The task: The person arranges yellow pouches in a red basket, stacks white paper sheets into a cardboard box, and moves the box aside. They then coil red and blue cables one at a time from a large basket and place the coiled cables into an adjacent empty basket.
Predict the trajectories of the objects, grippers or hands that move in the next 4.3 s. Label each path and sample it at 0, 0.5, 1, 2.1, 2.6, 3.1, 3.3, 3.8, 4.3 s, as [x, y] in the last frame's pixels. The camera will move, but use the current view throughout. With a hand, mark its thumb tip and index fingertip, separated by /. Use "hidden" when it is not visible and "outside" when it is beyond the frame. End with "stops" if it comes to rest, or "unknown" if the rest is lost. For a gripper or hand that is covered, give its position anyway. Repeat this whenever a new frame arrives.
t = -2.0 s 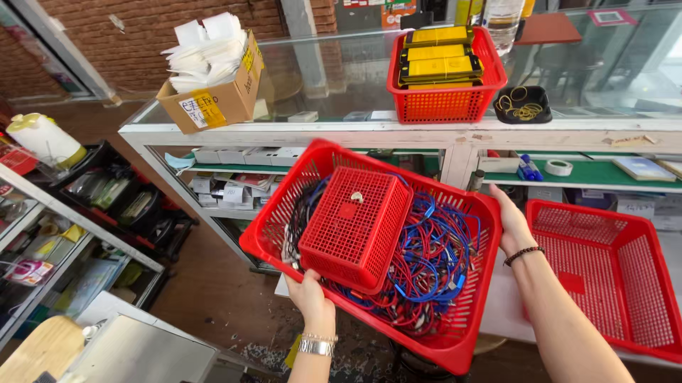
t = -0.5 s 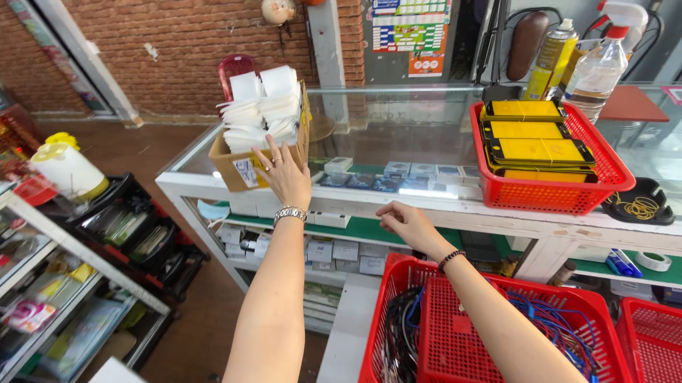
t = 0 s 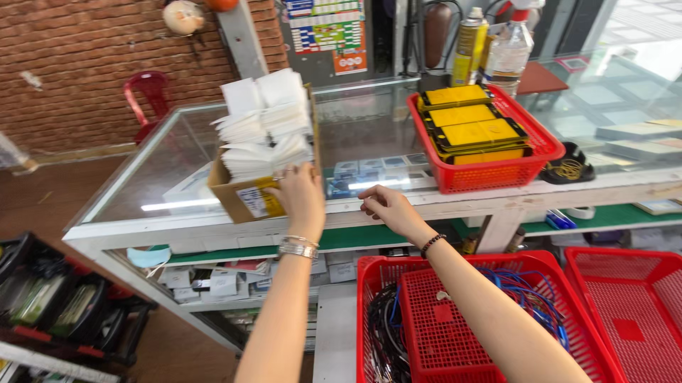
small red basket: [448, 322] [448, 322] [448, 322] [474, 303] [646, 243] [612, 275] [638, 280] outside outside
medium red basket: [634, 314] [634, 314] [634, 314] [634, 314] [634, 314] [633, 333] [640, 330] stops
cardboard box of white sheets: [266, 154] [337, 138] [373, 153] [369, 149] stops
left hand: [319, 176]/[313, 171] [387, 157]/[385, 149] [405, 184]/[389, 160] [444, 275]/[406, 249] [613, 283]/[551, 208] [526, 269]/[512, 249] [559, 275]/[538, 255] [565, 308]/[553, 282] [473, 292]/[459, 281]
right hand: [368, 200]/[362, 199] [543, 157]/[551, 147] [524, 164]/[515, 166] [457, 282]/[438, 284] [577, 219]/[537, 220] [635, 314]/[636, 284] [642, 301]/[638, 284] outside [635, 260]/[649, 241]

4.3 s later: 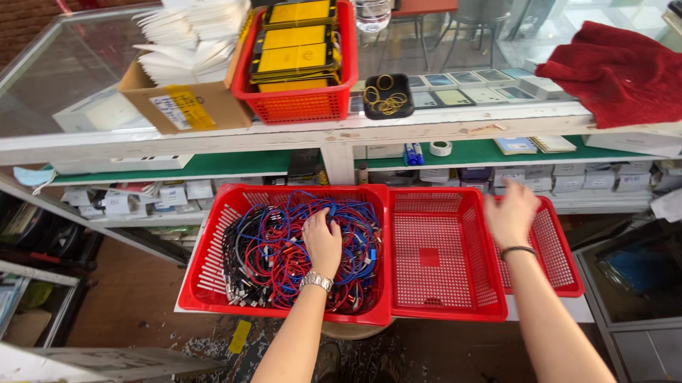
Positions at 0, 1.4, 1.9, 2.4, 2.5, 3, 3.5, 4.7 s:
blue cable: [332, 216] [423, 176] [432, 266] [391, 210] [401, 206] [408, 214] [317, 192] [355, 204]
left hand: [334, 220]/[326, 210] [245, 165]/[258, 172] [340, 177]/[350, 194] [349, 221]/[358, 231] [351, 219]/[358, 229] [335, 176]/[338, 196] [313, 174]/[318, 177] [347, 191]/[350, 214]
right hand: [486, 196]/[505, 179] [504, 171]/[497, 187] [428, 194]/[430, 156] [381, 232]/[378, 232] [401, 215]/[404, 210] [388, 188]/[381, 196] [334, 234]/[331, 245] [372, 188]/[367, 191]

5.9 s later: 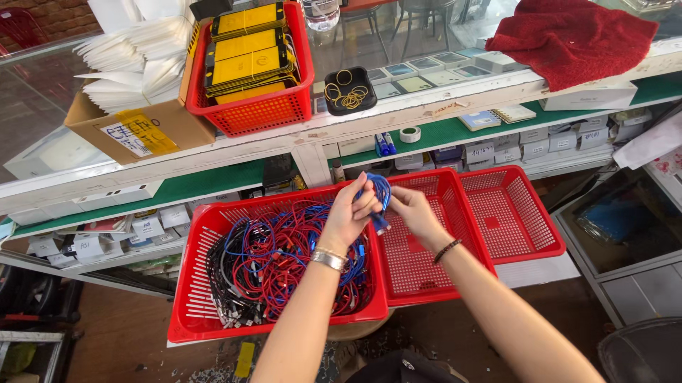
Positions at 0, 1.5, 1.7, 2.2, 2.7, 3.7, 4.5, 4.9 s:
blue cable: [376, 198] [390, 214] stops
blue cable: hidden hidden hidden [328, 192] [304, 208] [367, 172] [370, 191] [368, 156]
left hand: [358, 174]/[366, 191] [315, 227]/[317, 239] [342, 258]/[342, 247] [331, 208]/[333, 217] [229, 172]/[236, 178] [267, 160]/[276, 166] [314, 204]/[315, 216] [288, 193]/[290, 209]
right hand: [383, 193]/[373, 197] [389, 193]/[400, 191] [361, 209]/[367, 216] [337, 188]/[344, 180] [364, 221]/[365, 232] [435, 182]/[440, 200] [385, 190]/[383, 193] [403, 146]/[399, 148]

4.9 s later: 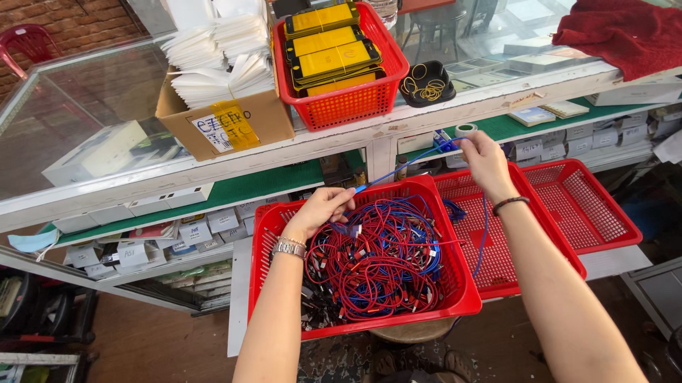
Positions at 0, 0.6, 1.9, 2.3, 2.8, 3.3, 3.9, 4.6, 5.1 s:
blue cable: [432, 152] [360, 167] [488, 202] [441, 191] [444, 189] [448, 187] [446, 190] [434, 212] [453, 202]
left hand: [352, 190]/[352, 208] [329, 127]/[345, 123] [450, 196]/[442, 214] [449, 176]/[438, 182] [456, 174]/[456, 193] [429, 169]/[439, 182] [439, 193]/[430, 196] [412, 206]/[414, 207] [326, 222]/[328, 221]
right hand: [463, 142]/[456, 145] [400, 207]/[397, 210] [472, 196]/[460, 193] [463, 219]/[449, 215] [464, 216]/[454, 215] [454, 209]/[446, 207] [454, 189]/[449, 190] [437, 198]/[443, 197] [402, 205]/[397, 210]

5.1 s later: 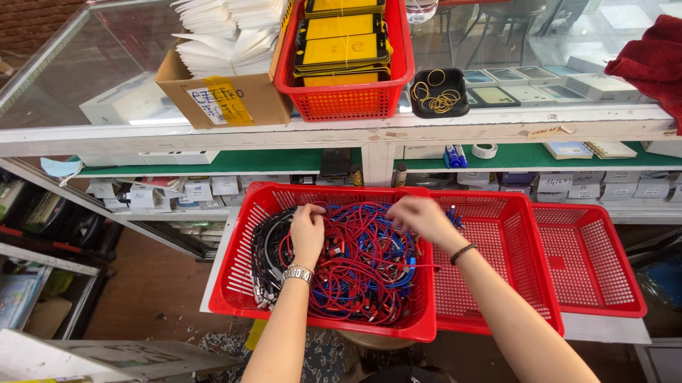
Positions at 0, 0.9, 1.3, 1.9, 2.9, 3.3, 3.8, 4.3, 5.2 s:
red cable: [346, 218] [375, 221] [346, 196] [410, 199] [427, 224] [427, 174] [363, 182] [366, 193] [371, 194]
left hand: [318, 210]/[321, 210] [338, 241]/[339, 237] [325, 188]/[328, 189] [322, 190]/[314, 161] [367, 204]/[366, 213] [337, 199]/[335, 217] [343, 152]/[354, 154] [352, 167]/[360, 176] [366, 176]/[370, 193]
right hand: [396, 211]/[390, 215] [425, 202]/[429, 195] [367, 222]/[369, 228] [436, 192]/[431, 199] [434, 226]/[437, 208] [457, 157]/[448, 155] [360, 220]/[359, 220] [366, 220]/[361, 216] [391, 208]/[380, 209]

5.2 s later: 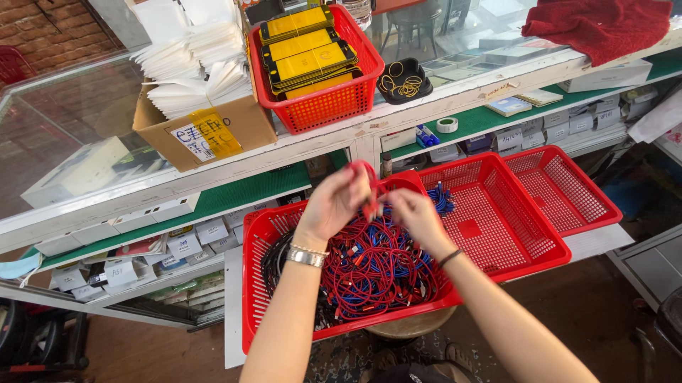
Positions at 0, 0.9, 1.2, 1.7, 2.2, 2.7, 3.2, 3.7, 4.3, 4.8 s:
red cable: [368, 188] [393, 196] [354, 195] [403, 179] [457, 188] [473, 192] [461, 199] [465, 196] [472, 190] [472, 190]
red cable: hidden hidden hidden hidden hidden hidden hidden hidden [364, 193] [432, 178]
left hand: [360, 173]/[368, 187] [347, 218]/[334, 232] [350, 151]/[361, 153] [387, 155]/[401, 168] [443, 174]/[430, 200] [453, 204]/[442, 206] [453, 236]/[451, 212] [432, 194]/[431, 184] [353, 235]/[351, 231] [398, 238]/[402, 238]
right hand: [390, 196]/[379, 201] [444, 180]/[441, 179] [364, 249]/[359, 250] [410, 213]/[397, 219] [455, 182]/[442, 177] [469, 187]/[469, 179] [463, 202]/[471, 197] [443, 174]/[439, 167] [375, 161]/[371, 170] [457, 119]/[445, 125]

